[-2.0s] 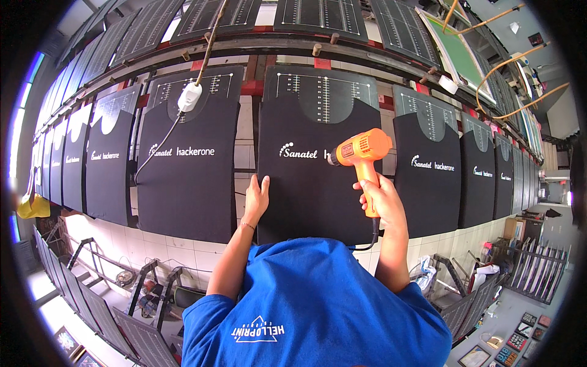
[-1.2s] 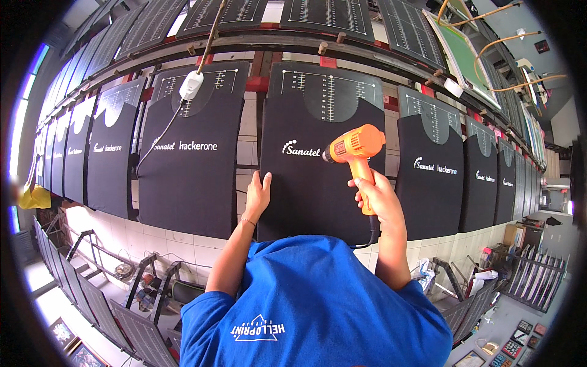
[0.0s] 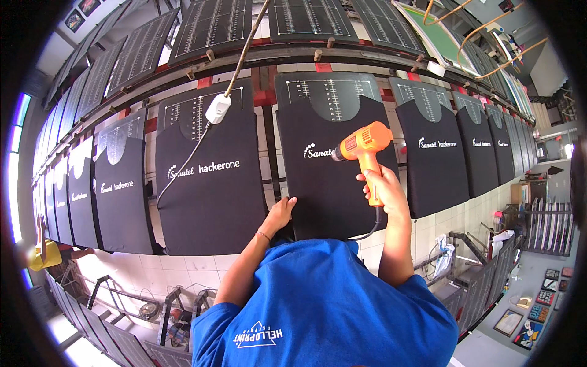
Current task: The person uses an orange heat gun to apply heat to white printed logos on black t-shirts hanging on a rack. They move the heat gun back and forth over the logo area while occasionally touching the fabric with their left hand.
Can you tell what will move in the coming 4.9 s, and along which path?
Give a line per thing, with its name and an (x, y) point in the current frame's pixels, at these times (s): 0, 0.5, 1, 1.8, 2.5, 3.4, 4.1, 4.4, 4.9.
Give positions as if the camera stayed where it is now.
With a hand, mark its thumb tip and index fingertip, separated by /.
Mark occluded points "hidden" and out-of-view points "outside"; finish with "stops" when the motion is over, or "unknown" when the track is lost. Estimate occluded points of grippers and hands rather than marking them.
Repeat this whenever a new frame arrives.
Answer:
orange heat gun: (366, 145) (362, 139) (362, 145) (354, 143) (345, 144) (336, 146) (331, 142) (331, 137) (331, 135)
left hand: (295, 197)/(289, 207) (270, 221)/(270, 220) (257, 291)/(258, 283) (261, 294)/(258, 285) (261, 294)/(258, 285) (257, 295)/(252, 284) (227, 291)/(219, 276) (164, 237)/(154, 229) (161, 201)/(160, 203)
right hand: (366, 171)/(363, 169) (362, 166)/(359, 163) (361, 174)/(358, 167) (355, 172)/(351, 168) (347, 174)/(343, 169) (337, 176)/(335, 169) (331, 168)/(331, 166) (330, 165)/(329, 164) (330, 163)/(329, 161)

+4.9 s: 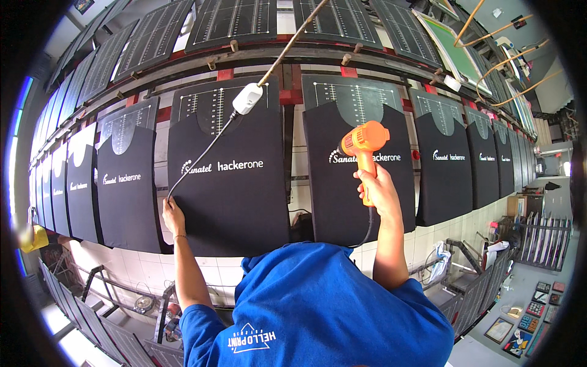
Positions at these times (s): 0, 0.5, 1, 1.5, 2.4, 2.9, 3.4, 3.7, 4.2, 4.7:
orange heat gun: (364, 144) (356, 147) (357, 154) (356, 156) (261, 161) (273, 160) (271, 156) (268, 155) (269, 160) (257, 158)
power cord with white plug socket: (247, 99) (249, 100) (181, 167) (154, 253) (82, 151) (109, 169) (115, 138) stops
left hand: (170, 197)/(169, 198) (169, 198)/(169, 200) (162, 252)/(163, 251) (147, 288)/(147, 288) (98, 234)/(98, 232) (110, 227)/(102, 229) (122, 227)/(116, 228) stops
right hand: (361, 172)/(359, 169) (357, 176)/(354, 170) (358, 183)/(355, 177) (357, 186)/(354, 179) (253, 205)/(257, 198) (269, 196)/(274, 203) (267, 194)/(271, 197) (265, 193)/(269, 200) (265, 199)/(270, 202) (259, 195)/(264, 202)

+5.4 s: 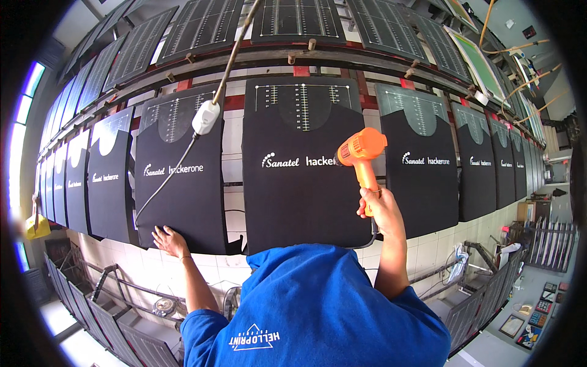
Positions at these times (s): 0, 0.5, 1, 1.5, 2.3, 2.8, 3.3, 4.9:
orange heat gun: (361, 152) (355, 152) (352, 151) (346, 149) (337, 150) (333, 150) (327, 149) (309, 148)
power cord with white plug socket: (205, 117) (205, 117) (205, 117) (205, 117) (205, 117) (205, 117) (205, 117) (213, 97)
right hand: (364, 188)/(363, 193) (361, 188)/(360, 193) (359, 186)/(358, 191) (352, 184)/(351, 189) (346, 188)/(345, 191) (342, 188)/(343, 190) (337, 188)/(337, 190) (307, 182)/(309, 190)

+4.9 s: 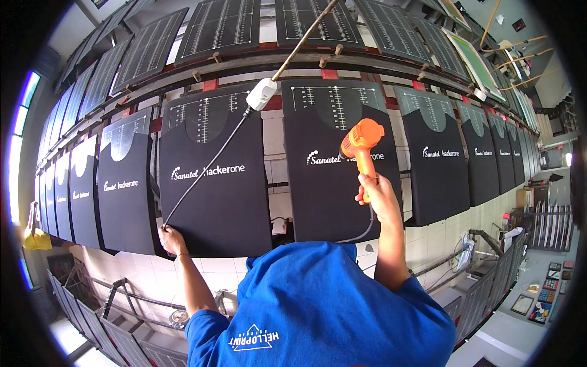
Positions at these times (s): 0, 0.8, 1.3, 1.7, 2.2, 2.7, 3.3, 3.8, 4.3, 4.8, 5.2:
orange heat gun: (362, 144) (357, 150) (355, 150) (347, 150) (342, 147) (333, 149) (326, 147) (328, 142) (338, 137) (335, 146) (299, 165)
power cord with white plug socket: (261, 95) (276, 107) (264, 95) (274, 105) (268, 97) (275, 105) (269, 96) (275, 102) (250, 109) (213, 209) (85, 203)
left hand: (165, 226)/(163, 227) (165, 226)/(163, 228) (165, 226)/(163, 228) (165, 226)/(164, 228) (166, 226)/(164, 228) (165, 225)/(164, 228) (166, 226)/(164, 228) (166, 226)/(165, 228) (161, 242)/(162, 242) (153, 287)/(153, 285) (118, 267)/(119, 269)
right hand: (364, 174)/(362, 182) (364, 180)/(361, 187) (363, 179)/(359, 186) (356, 180)/(355, 187) (349, 180)/(347, 186) (344, 181)/(343, 186) (337, 181)/(337, 186) (337, 176)/(336, 180) (344, 169)/(343, 175) (344, 177)/(342, 184) (298, 199)/(298, 204)

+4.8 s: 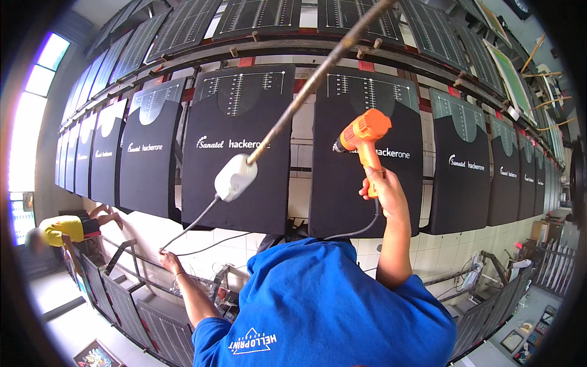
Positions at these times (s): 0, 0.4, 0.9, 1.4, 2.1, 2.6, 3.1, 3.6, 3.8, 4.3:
orange heat gun: (364, 136) (326, 148) (262, 132) (270, 133) (269, 136) (263, 134) (253, 133) (252, 130) (250, 128) (243, 132)
power cord with white plug socket: (236, 178) (119, 157) (176, 79) (207, 104) (197, 99) (207, 108) (198, 99) (206, 108) (197, 94) (207, 108)
left hand: (163, 247)/(164, 245) (133, 224)/(134, 225) (121, 194)/(121, 193) (132, 184)/(128, 181) (147, 185)/(144, 184) stops
right hand: (368, 167)/(366, 174) (319, 180)/(320, 186) (258, 161)/(261, 169) (262, 164)/(267, 172) (263, 167)/(267, 175) (257, 166)/(261, 174) (249, 165)/(255, 172) (248, 163)/(253, 171) (245, 162)/(250, 169) (240, 165)/(246, 172)

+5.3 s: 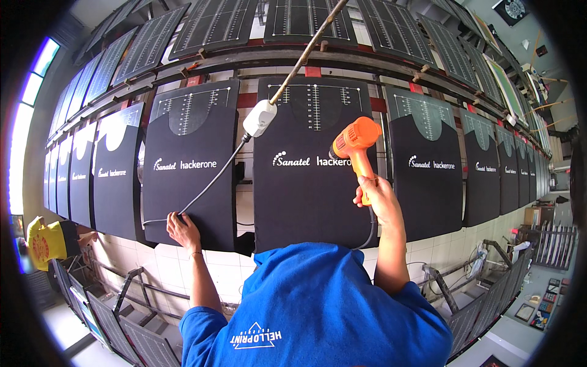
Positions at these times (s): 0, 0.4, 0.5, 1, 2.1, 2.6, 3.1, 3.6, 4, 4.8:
orange heat gun: (356, 143) (354, 153) (353, 152) (349, 153) (335, 153) (334, 143) (325, 153) (325, 146) (324, 152) (310, 151)
power cord with white plug socket: (260, 118) (251, 105) (247, 103) (216, 126) (175, 122) (184, 127) (187, 126) (185, 117) (190, 126) (195, 122)
left hand: (183, 214)/(175, 213) (182, 214)/(175, 213) (182, 214)/(175, 213) (155, 214)/(149, 214) (148, 211)/(144, 213) stops
right hand: (361, 177)/(358, 182) (360, 188)/(356, 191) (359, 187)/(355, 191) (352, 186)/(348, 193) (337, 188)/(336, 193) (334, 178)/(334, 184) (331, 187)/(330, 194) (327, 181)/(327, 187) (326, 188)/(327, 194) (319, 186)/(319, 191)

